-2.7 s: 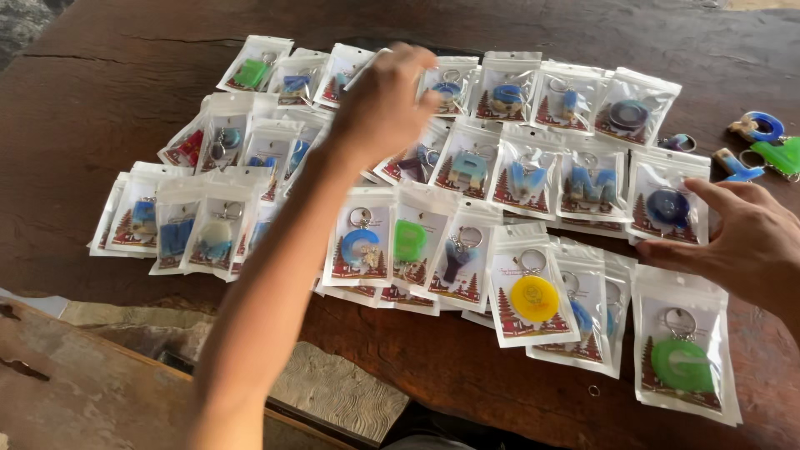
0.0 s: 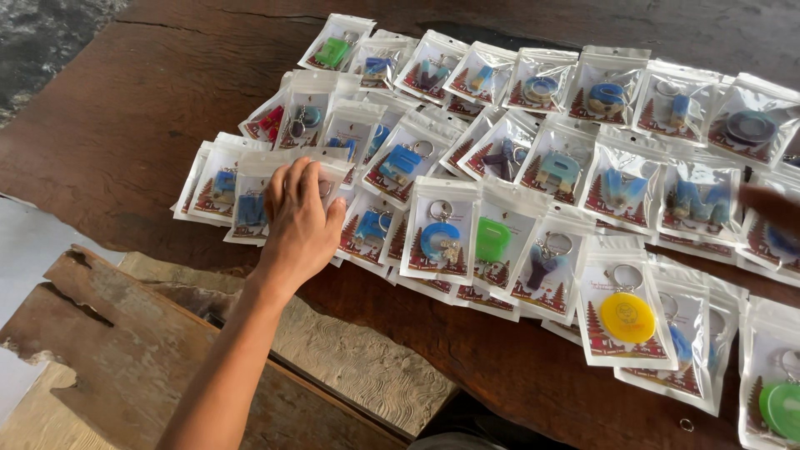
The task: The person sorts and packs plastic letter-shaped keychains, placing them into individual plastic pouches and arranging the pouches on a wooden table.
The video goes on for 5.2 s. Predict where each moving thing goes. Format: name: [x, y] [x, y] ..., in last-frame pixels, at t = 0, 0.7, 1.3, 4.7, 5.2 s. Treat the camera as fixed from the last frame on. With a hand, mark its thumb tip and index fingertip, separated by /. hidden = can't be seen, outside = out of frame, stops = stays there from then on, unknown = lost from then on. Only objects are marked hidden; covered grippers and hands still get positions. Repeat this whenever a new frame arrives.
pouch with blue M keychain: [348, 135] [343, 128] [475, 54] hidden outside
pouch with round cream and blue keychain: [325, 181] [306, 184] [321, 195] [673, 112] [673, 112]
left hand: [341, 202]/[319, 165] [346, 198]/[331, 153] [351, 204]/[337, 155] unknown

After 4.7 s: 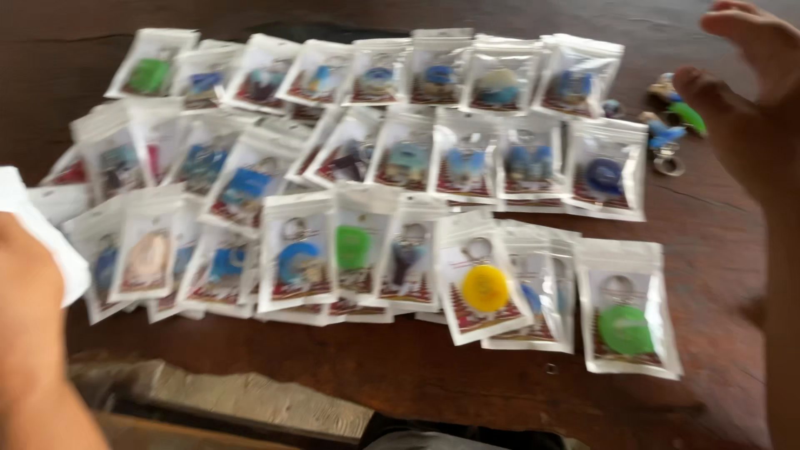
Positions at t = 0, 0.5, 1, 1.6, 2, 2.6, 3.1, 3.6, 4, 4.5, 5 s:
pouch with blue M keychain: hidden [653, 107] [672, 139] [642, 153] stops
blue Q keychain: [666, 87] [666, 87] [666, 87] [666, 87] [666, 87] [666, 87] [698, 88] [743, 214] stops
right hand: [676, 75]/[700, 20] [662, 151]/[607, 149] [675, 100]/[684, 83] [691, 100]/[689, 75] [668, 109]/[614, 83] [744, 129]/[716, 112] [691, 147]/[679, 100] outside outside outside [677, 210]/[685, 179]

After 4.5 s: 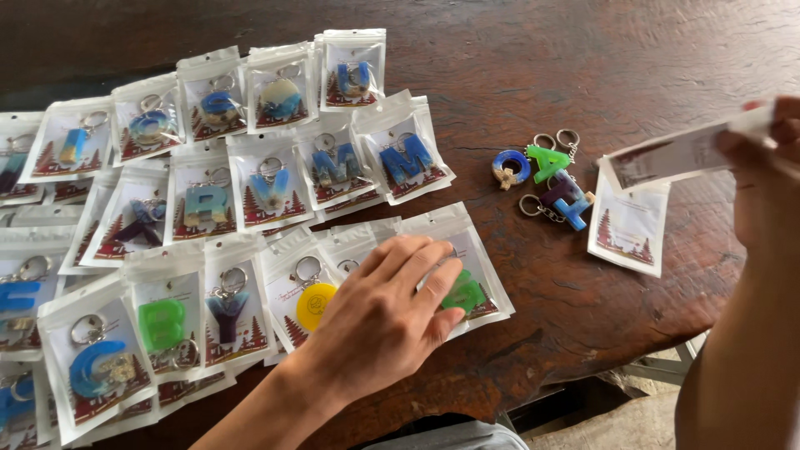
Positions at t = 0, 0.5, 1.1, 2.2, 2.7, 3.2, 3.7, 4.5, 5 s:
blue Q keychain: [510, 167] [510, 167] [510, 167] [510, 167] [510, 167] [510, 167] [510, 167] [510, 167] [515, 139]
white zip pouch with printed card: [688, 150] [242, 283] [179, 216] [246, 248] [234, 252] [305, 281] [303, 286] [350, 252] [346, 257]
left hand: [464, 312]/[458, 265] [367, 236]/[379, 215] [391, 239]/[362, 217] [381, 247]/[373, 262] [389, 257]/[378, 265] [419, 299]/[384, 183] [415, 296]/[384, 202] [406, 285]/[381, 194] [404, 283]/[377, 190]
right hand: [717, 141]/[759, 110] [429, 195]/[435, 162] [404, 207]/[398, 211] [391, 240]/[406, 262] [387, 244]/[390, 223] [391, 252]/[392, 246] [392, 252]/[389, 245] [529, 187]/[507, 130] [514, 169]/[521, 122]

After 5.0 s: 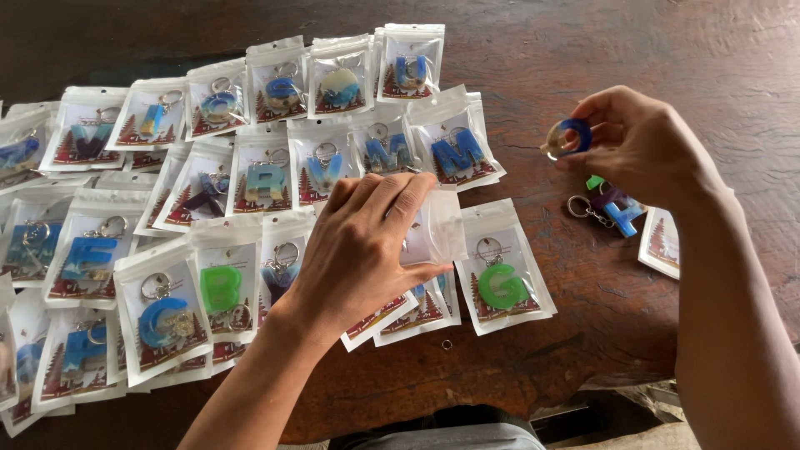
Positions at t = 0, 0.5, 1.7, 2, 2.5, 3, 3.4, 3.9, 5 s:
blue Q keychain: [569, 139] [473, 197] [439, 228] [429, 237] [432, 237] [434, 240] [436, 235] [402, 213] [398, 213]
white zip pouch with printed card: [421, 229] [423, 222] [473, 255] [466, 229] [464, 227] [471, 228] [476, 222] [440, 189] [429, 196]
left hand: [445, 273]/[431, 178] [452, 269]/[416, 169] [502, 302]/[478, 199] [471, 263]/[424, 156] [428, 248]/[425, 179] [429, 269]/[429, 166] [444, 245]/[432, 197] [417, 219]/[394, 178] [412, 216]/[385, 173]
right hand: [564, 169]/[576, 123] [508, 208]/[484, 174] [471, 259]/[471, 264] [477, 242]/[451, 231] [477, 236]/[459, 214] [475, 239]/[455, 215] [497, 211]/[484, 201] [524, 177]/[508, 162] [501, 198]/[505, 198]

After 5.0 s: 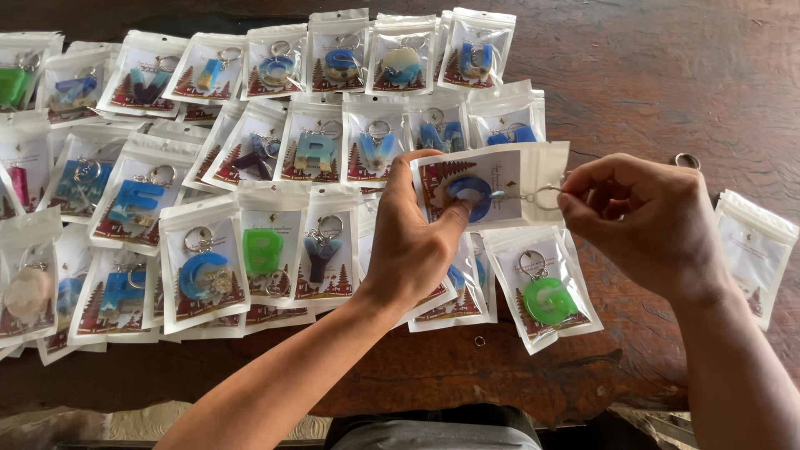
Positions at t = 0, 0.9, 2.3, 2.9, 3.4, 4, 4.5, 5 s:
blue Q keychain: [466, 199] [487, 189] [499, 206] [505, 220] [527, 239] [542, 226] [525, 246] [507, 242]
white zip pouch with printed card: [490, 188] [489, 178] [506, 197] [517, 217] [543, 234] [557, 225] [544, 245] [537, 239]
left hand: [473, 204]/[450, 157] [476, 203]/[446, 159] [481, 214]/[461, 165] [479, 223]/[476, 174] [492, 268]/[502, 171] [525, 294]/[510, 150] [515, 296]/[503, 186] [522, 295]/[506, 184]
right hand: [564, 200]/[568, 201] [584, 175]/[587, 164] [601, 191]/[590, 188] [584, 229]/[557, 224] [573, 250]/[536, 243] [628, 235]/[565, 227] [569, 256]/[534, 248] [543, 255]/[535, 236]

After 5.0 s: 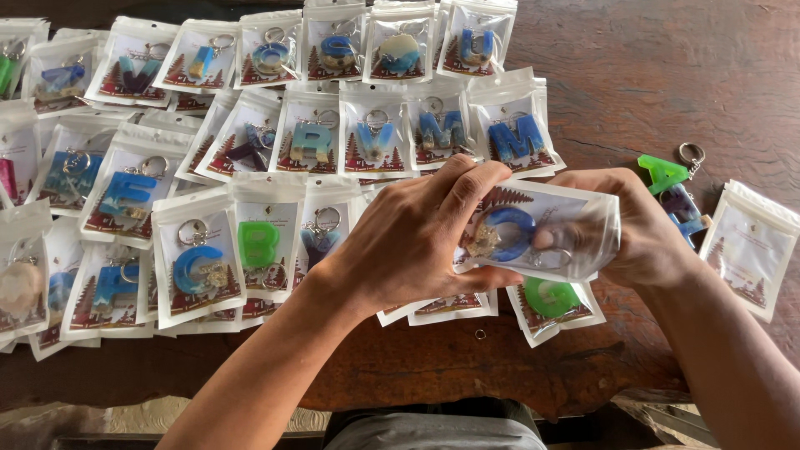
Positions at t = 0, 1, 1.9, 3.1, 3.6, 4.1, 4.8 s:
blue Q keychain: [504, 234] [491, 202] [518, 285] [592, 208] [605, 218] [548, 257] [537, 250]
white zip pouch with printed card: [535, 230] [517, 173] [515, 252] [589, 178] [601, 192] [545, 233] [533, 227]
left hand: [519, 287]/[504, 173] [488, 208]/[462, 185] [507, 218]/[488, 236] [504, 218]/[489, 211] [550, 333]/[539, 286] [441, 311]/[449, 271] [447, 330]/[453, 279]
right hand: [541, 246]/[533, 227] [586, 181]/[564, 177] [526, 219]/[503, 210] [609, 190]/[602, 174] [625, 193]/[622, 181] [575, 240]/[563, 220] [552, 231]/[543, 215]

